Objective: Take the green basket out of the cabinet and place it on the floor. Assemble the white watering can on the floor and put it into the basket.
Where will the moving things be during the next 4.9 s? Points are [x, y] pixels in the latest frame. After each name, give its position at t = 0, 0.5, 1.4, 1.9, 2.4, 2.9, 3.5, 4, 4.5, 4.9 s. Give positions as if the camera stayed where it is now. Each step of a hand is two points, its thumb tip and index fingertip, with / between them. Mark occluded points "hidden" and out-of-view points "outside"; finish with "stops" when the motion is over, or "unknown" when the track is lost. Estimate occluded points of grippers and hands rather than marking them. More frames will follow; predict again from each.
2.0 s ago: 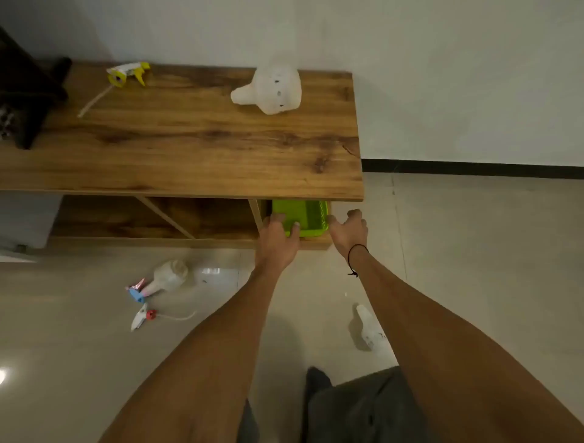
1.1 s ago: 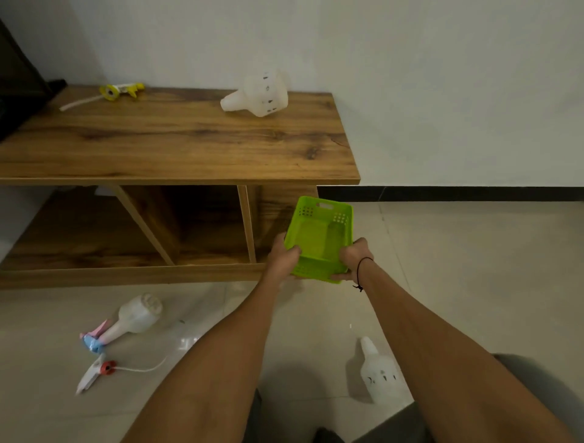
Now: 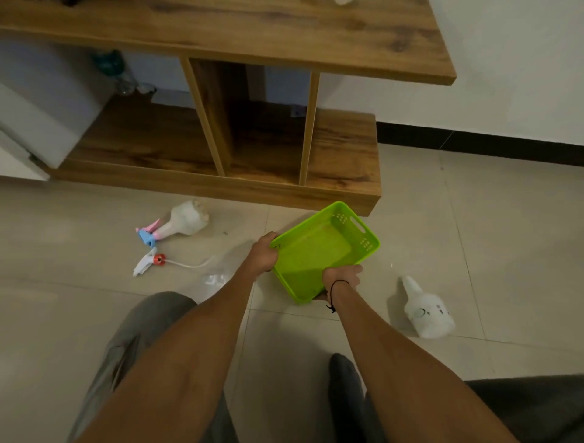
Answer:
white spray bottle body with label: [426, 311] [426, 311] [421, 293] [386, 243] [284, 225] [190, 233] [121, 280] [122, 291] [176, 263] [212, 255]
white spray head with red collar: [149, 261] [149, 261] [149, 261] [149, 261] [149, 261] [149, 261] [157, 258] [151, 244] [159, 154] [224, 130]
left hand: [283, 252]/[285, 246] [279, 247]/[270, 227] [387, 269]/[384, 258] [386, 243]/[370, 238] [298, 229]/[281, 221] [204, 230]/[189, 229] [132, 275]/[114, 277] [137, 291]/[114, 289] [191, 272]/[168, 253] [225, 269]/[205, 239]
right hand: [327, 275]/[350, 271] [325, 267]/[344, 268] [418, 312]/[431, 292] [369, 253]/[394, 247] [276, 245]/[295, 220] [203, 237]/[203, 221] [139, 257]/[149, 243] [144, 252]/[146, 239] [140, 170]/[150, 165] [203, 142]/[208, 140]

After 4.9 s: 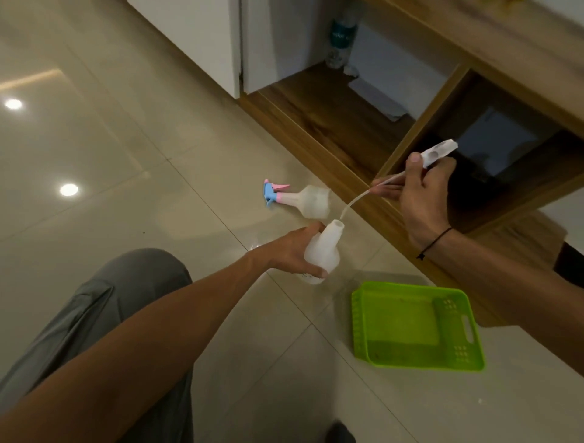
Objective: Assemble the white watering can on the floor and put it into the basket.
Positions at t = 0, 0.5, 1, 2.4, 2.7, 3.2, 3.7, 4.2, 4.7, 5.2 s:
white spray bottle body with label: [323, 252] [335, 258] [374, 267] [425, 254] [425, 258] [426, 248] [427, 249] [423, 244] [428, 241] [424, 228]
white spray head with red collar: [436, 153] [451, 176] [423, 224] [509, 223] [500, 233] [505, 233] [500, 230] [488, 224] [497, 215] [513, 213]
left hand: [326, 274]/[324, 232] [338, 280]/[337, 240] [377, 290]/[380, 252] [425, 229]/[425, 251] [427, 288]/[421, 249] [423, 278]/[414, 219] [417, 279]/[421, 224] [413, 274]/[416, 222] [433, 260]/[416, 217] [417, 224]/[412, 216]
right hand: [417, 154]/[419, 154] [434, 178]/[434, 181] [401, 235]/[405, 220] [476, 224]/[487, 216] [470, 236]/[477, 224] [463, 227]/[476, 225] [456, 230]/[470, 249] [453, 235]/[464, 221] [456, 221]/[461, 218] [473, 217]/[470, 212]

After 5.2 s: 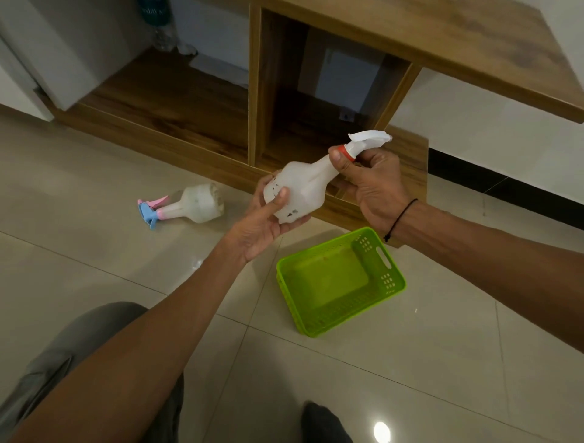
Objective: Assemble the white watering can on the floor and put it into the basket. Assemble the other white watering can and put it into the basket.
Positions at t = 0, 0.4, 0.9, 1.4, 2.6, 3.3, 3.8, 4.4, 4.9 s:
white spray bottle body with label: [298, 189] [305, 196] [305, 203] [320, 205] [359, 256] [360, 256] [363, 252] stops
white spray head with red collar: [365, 142] [357, 148] [346, 153] [357, 155] [381, 237] [385, 232] [386, 222] stops
white spray bottle with blue and pink head: [190, 205] [190, 205] [190, 205] [190, 205] [190, 205] [190, 205] [190, 205] [190, 205] [192, 218]
left hand: [288, 188]/[290, 180] [320, 229]/[290, 189] [318, 233]/[301, 190] [338, 233]/[316, 186] [360, 270]/[354, 232] [345, 246]/[345, 230] [303, 227]/[304, 223] [185, 209]/[188, 213] [172, 220]/[172, 239]
right hand: [333, 160]/[332, 156] [327, 168]/[327, 165] [323, 179]/[323, 173] [332, 179]/[337, 173] [366, 252]/[373, 241] [367, 257]/[390, 251] [304, 244]/[315, 244] [210, 228]/[199, 186] [209, 241]/[199, 205]

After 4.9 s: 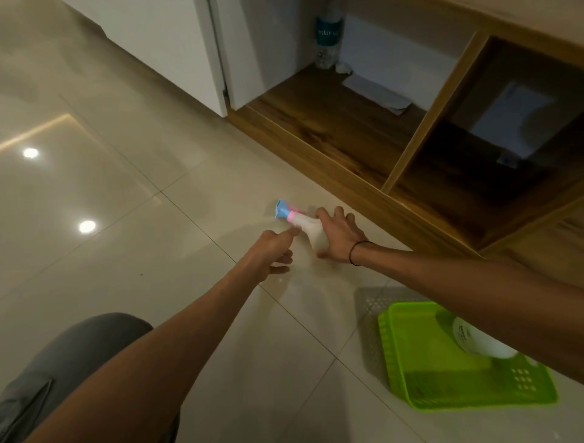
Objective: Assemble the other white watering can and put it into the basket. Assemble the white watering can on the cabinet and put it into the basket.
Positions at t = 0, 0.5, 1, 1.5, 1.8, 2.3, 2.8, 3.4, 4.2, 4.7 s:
white spray bottle with blue and pink head: [310, 228] [347, 239] [403, 243] [452, 280] [473, 311] [463, 325] [457, 325] stops
left hand: [297, 227]/[289, 244] [337, 199]/[336, 208] [396, 193]/[393, 201] [496, 240]/[485, 255] [501, 324]/[499, 302] [467, 352]/[468, 311] [451, 333]/[448, 302] [493, 286]/[484, 293] outside outside
right hand: [319, 255]/[319, 217] [344, 262]/[356, 231] [399, 272]/[420, 238] [429, 324]/[461, 276] [436, 340]/[479, 304] [454, 349]/[470, 313] [462, 357]/[485, 332] [515, 321]/[526, 333] outside outside

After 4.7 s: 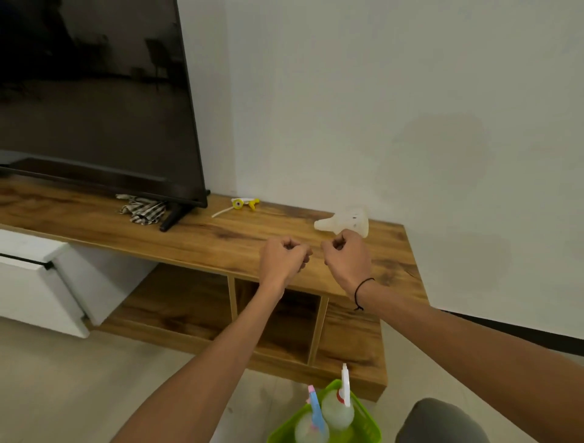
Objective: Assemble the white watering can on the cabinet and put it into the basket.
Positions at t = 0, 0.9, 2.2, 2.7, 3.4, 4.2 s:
white spray bottle body with dark specks: [347, 223] [324, 217] [234, 223] [285, 230] [327, 237] [319, 263]
yellow and white spray head: [244, 203] [244, 203] hidden [296, 136] [369, 121] [349, 191]
left hand: [307, 249]/[310, 253] [306, 217]/[299, 231] [245, 218]/[228, 207] [295, 229]/[279, 214] [344, 239]/[323, 218] [336, 265]/[322, 243]
right hand: [326, 243]/[330, 248] [328, 234]/[330, 206] [237, 196]/[243, 197] [287, 139]/[296, 156] [359, 128]/[366, 139] [343, 196]/[343, 205]

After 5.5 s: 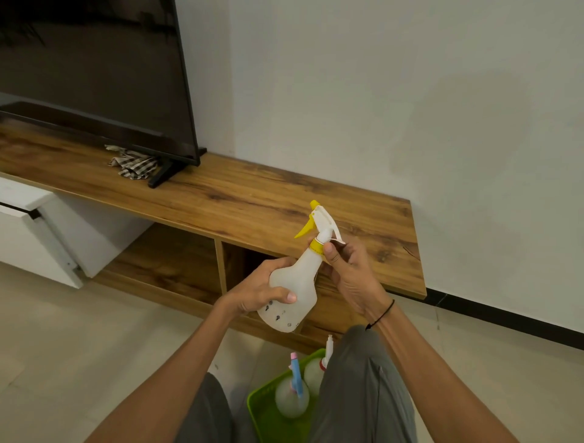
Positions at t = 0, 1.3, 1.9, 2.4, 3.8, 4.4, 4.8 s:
white spray bottle body with dark specks: [291, 294] [292, 307] [293, 294] [287, 293] [300, 236] [305, 243] [305, 245]
yellow and white spray head: [320, 225] [328, 239] [327, 230] [329, 237] [369, 220] [373, 217] [371, 209]
left hand: [298, 294]/[304, 270] [303, 301]/[313, 288] [303, 303]/[304, 270] [299, 305]/[302, 274] [286, 241]/[283, 221] [293, 238]/[294, 230] [305, 262]/[300, 224]
right hand: [325, 244]/[314, 240] [322, 255]/[313, 248] [325, 256]/[313, 247] [316, 256]/[317, 248] [348, 230]/[350, 219] [354, 232]/[354, 220] [351, 228]/[354, 217]

